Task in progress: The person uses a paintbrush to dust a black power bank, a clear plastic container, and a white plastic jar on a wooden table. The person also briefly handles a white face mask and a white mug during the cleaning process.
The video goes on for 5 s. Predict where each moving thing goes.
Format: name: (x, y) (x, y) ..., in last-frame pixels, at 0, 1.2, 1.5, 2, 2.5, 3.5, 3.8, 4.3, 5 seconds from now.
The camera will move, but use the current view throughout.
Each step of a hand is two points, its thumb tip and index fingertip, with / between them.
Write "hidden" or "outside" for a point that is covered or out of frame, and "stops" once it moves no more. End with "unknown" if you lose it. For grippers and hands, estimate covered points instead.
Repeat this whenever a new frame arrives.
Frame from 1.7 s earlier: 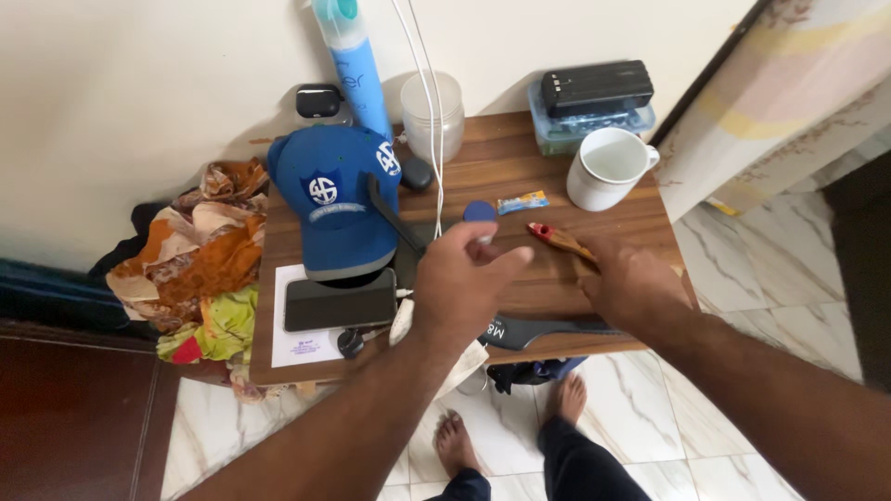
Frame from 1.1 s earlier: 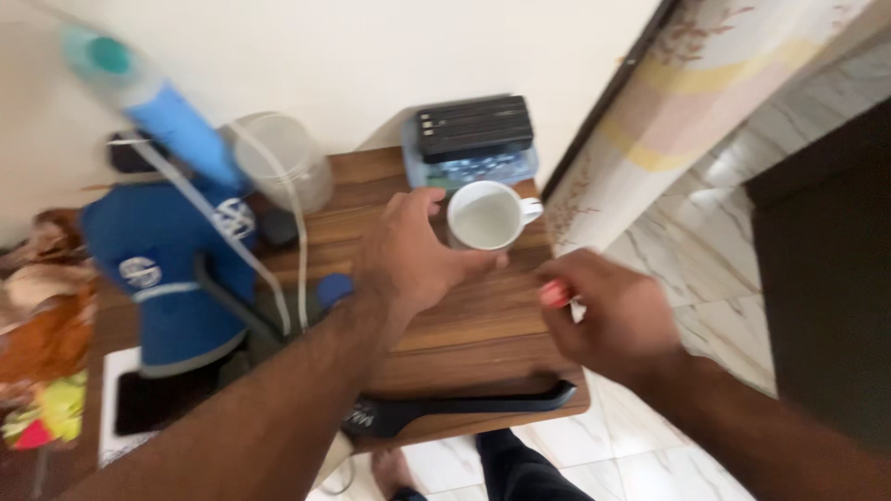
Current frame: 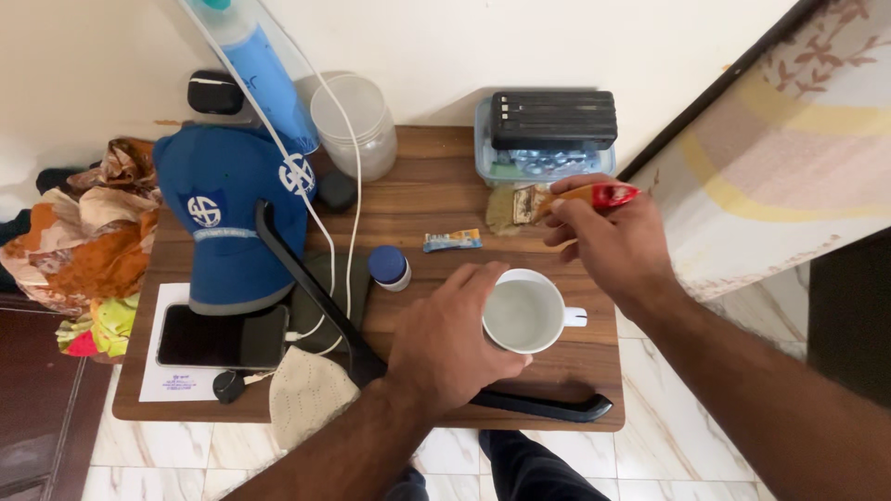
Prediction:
paintbrush with red-tipped wooden handle: (557, 203) (651, 214) (638, 225) (694, 208) (736, 152) (721, 135) (547, 109) (578, 124) (510, 127)
clear plastic container with blue lid: (544, 153) (549, 154) (549, 157) (579, 136) (494, 121) (383, 130) (382, 130) (381, 122) (386, 109)
black power bank: (553, 120) (560, 117) (560, 120) (598, 84) (502, 55) (373, 64) (375, 65) (373, 55) (377, 47)
left hand: (521, 364)/(503, 270) (488, 146)/(491, 148) (487, 154)/(489, 151) (505, 132)/(490, 120) (393, 110)/(417, 136) (276, 133)/(300, 157) (279, 128)/(303, 157) (279, 122)/(301, 150) (291, 114)/(310, 143)
right hand: (564, 205)/(555, 197) (621, 158)/(616, 173) (601, 163)/(606, 174) (663, 138)/(666, 150) (745, 64)/(704, 88) (704, 131)/(718, 141) (554, 94)/(547, 104) (591, 100)/(582, 123) (483, 133)/(483, 141)

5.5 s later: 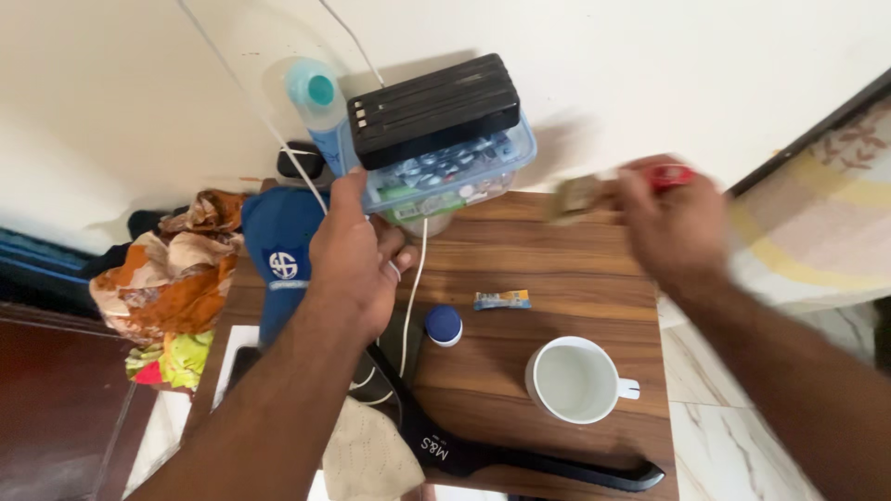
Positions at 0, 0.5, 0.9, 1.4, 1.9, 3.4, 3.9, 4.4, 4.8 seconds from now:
paintbrush with red-tipped wooden handle: (620, 189) (741, 220) (569, 247) (681, 272) (754, 254) (753, 327) (801, 335) (823, 307) outside
clear plastic container with blue lid: (440, 161) (447, 159) (458, 154) (481, 148) (564, 175) (611, 252) (662, 236) (663, 189) (656, 181)
black power bank: (433, 110) (440, 104) (455, 99) (482, 92) (574, 125) (627, 209) (515, 222) (560, 245) hidden
left hand: (357, 172)/(385, 182) (361, 167)/(386, 186) (372, 163)/(399, 178) (398, 157)/(422, 172) (483, 173)/(488, 198) (601, 248)/(591, 192) (513, 262)/(466, 241) (597, 138)/(578, 211) (563, 172)/(566, 225)
right hand: (623, 178)/(619, 192) (721, 226)/(748, 263) (577, 233)/(573, 252) (694, 256)/(684, 277) (739, 210)/(705, 196) (675, 258)/(679, 274) (740, 263)/(744, 278) (760, 223)/(756, 238) outside/(830, 145)

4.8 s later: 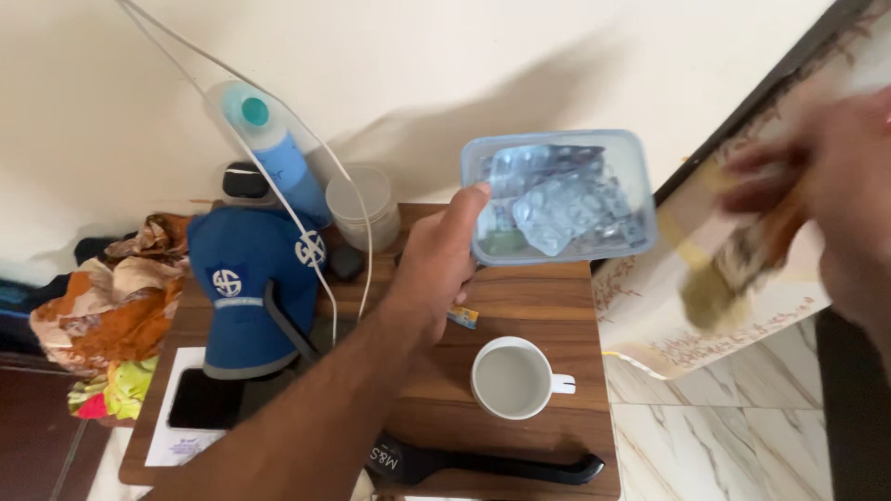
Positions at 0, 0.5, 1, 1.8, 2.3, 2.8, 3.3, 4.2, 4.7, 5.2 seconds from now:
paintbrush with red-tipped wooden handle: (773, 230) (723, 156) (770, 186) (769, 218) (697, 184) (710, 158) (695, 171) (848, 171) (717, 106) (712, 120)
clear plastic container with blue lid: (558, 198) (543, 194) (541, 219) (521, 215) (524, 234) (518, 212) (511, 216) (630, 158) (598, 207) (548, 225)
left hand: (476, 191)/(485, 240) (485, 197)/(499, 241) (482, 228)/(485, 221) (466, 254)/(454, 195) (506, 267)/(496, 187) (498, 255)/(482, 179) (497, 257)/(478, 179) (560, 266)/(551, 201) (582, 252)/(540, 140) (547, 265)/(517, 185)
right hand: (748, 129)/(708, 163) (637, 152)/(637, 144) (692, 164)/(697, 156) (712, 194)/(747, 190) (620, 179)/(660, 149) (620, 164)/(648, 135) (585, 177)/(608, 149) (757, 99)/(689, 53) (727, 92)/(682, 90) (703, 69)/(653, 100)

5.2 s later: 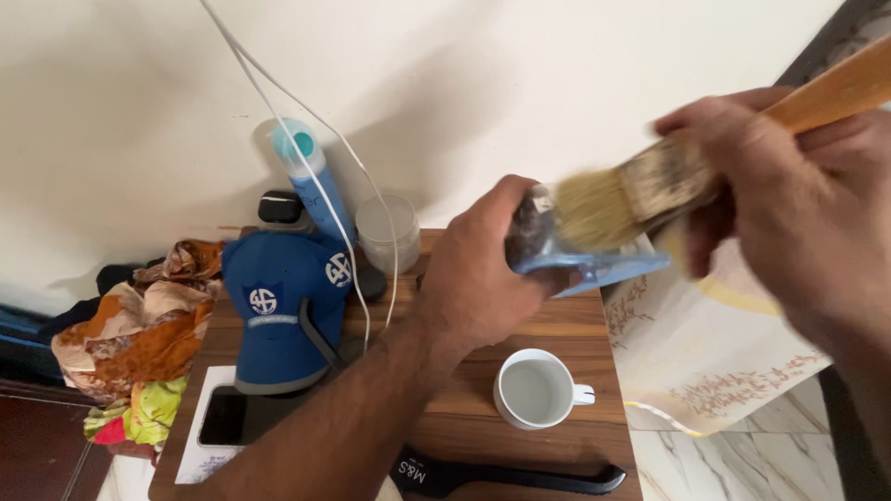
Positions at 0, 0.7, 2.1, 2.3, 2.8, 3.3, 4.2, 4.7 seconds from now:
paintbrush with red-tipped wooden handle: (724, 153) (753, 196) (734, 207) (691, 219) (691, 200) (773, 243) (816, 166) (853, 259)
clear plastic container with blue lid: (582, 244) (548, 231) (571, 242) (547, 247) (528, 240) (603, 214) (579, 230) (609, 245)
left hand: (582, 279)/(553, 209) (560, 246)/(516, 193) (559, 282)/(529, 220) (566, 278)/(530, 211) (545, 275)/(510, 215) (550, 250)/(531, 192) (560, 275)/(543, 195) (593, 279)/(588, 191)
right hand: (715, 114)/(673, 138) (728, 185)/(685, 200) (659, 170)/(669, 162) (609, 215)/(598, 207) (621, 196)/(607, 192) (744, 216)/(696, 236) (790, 119)/(762, 149) (756, 153)/(718, 190)

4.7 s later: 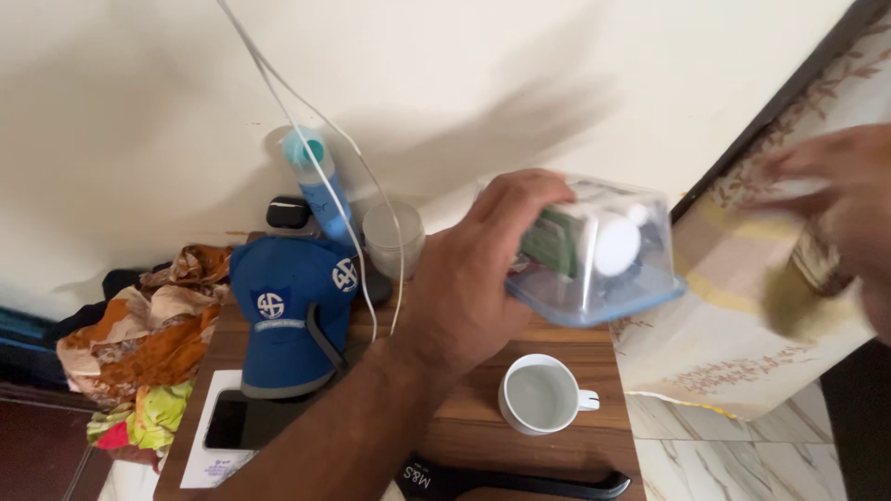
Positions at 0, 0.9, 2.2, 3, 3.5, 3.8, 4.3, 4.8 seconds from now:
paintbrush with red-tipped wooden handle: (824, 257) (750, 282) (691, 222) (745, 279) (771, 301) (779, 160) (682, 204) (725, 312)
clear plastic container with blue lid: (592, 250) (546, 197) (517, 212) (625, 170) (571, 192) (565, 213) (547, 201) (588, 263)
left hand: (578, 284)/(569, 199) (534, 222)/(484, 209) (505, 251)/(477, 222) (504, 240)/(548, 179) (496, 166)/(517, 215) (489, 189)/(509, 219) (478, 190)/(488, 212) (512, 211)/(522, 274)
right hand: (729, 157)/(696, 193) (693, 178)/(661, 216) (630, 211)/(614, 236) (741, 161)/(698, 195) (738, 157)/(711, 210) (856, 64)/(778, 107) (654, 162)/(616, 208) (650, 269)/(665, 297)

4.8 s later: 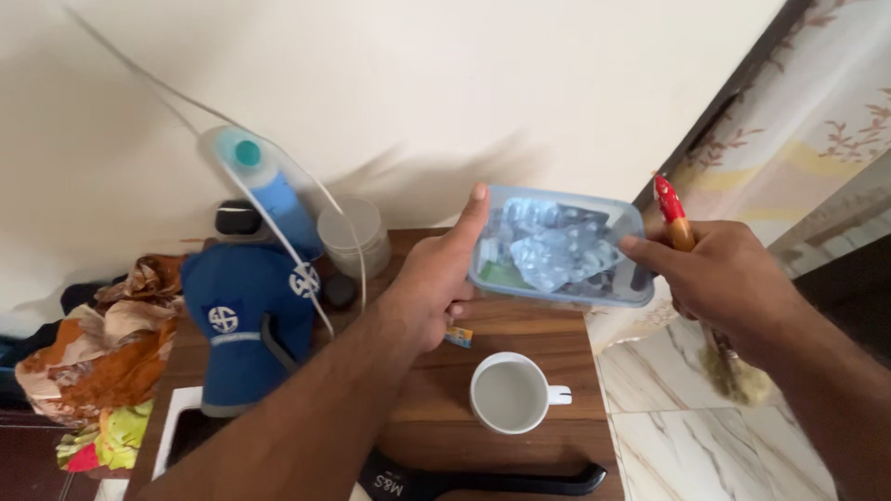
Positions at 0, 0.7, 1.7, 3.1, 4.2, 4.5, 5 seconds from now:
paintbrush with red-tipped wooden handle: (700, 292) (648, 273) (586, 250) (605, 236) (696, 216) (599, 146) (616, 160)
clear plastic container with blue lid: (560, 246) (551, 231) (526, 249) stops
black power bank: (450, 277) (465, 271) (475, 229) (505, 224) stops
translucent white plastic jar: (354, 237) (354, 237) (354, 237) (349, 239) (458, 214) (472, 242) (435, 215)
left hand: (474, 196)/(490, 262) (448, 314)/(428, 274) (461, 280)/(441, 224) (386, 258)/(327, 233) (466, 291)/(416, 191) (465, 314)/(439, 211) (443, 286)/(402, 183)
right hand: (622, 251)/(640, 278) (592, 254)/(608, 232) (566, 268)/(579, 262) (562, 203)/(558, 216) (659, 132)/(613, 130) (626, 71)/(570, 136) (548, 158)/(576, 171)

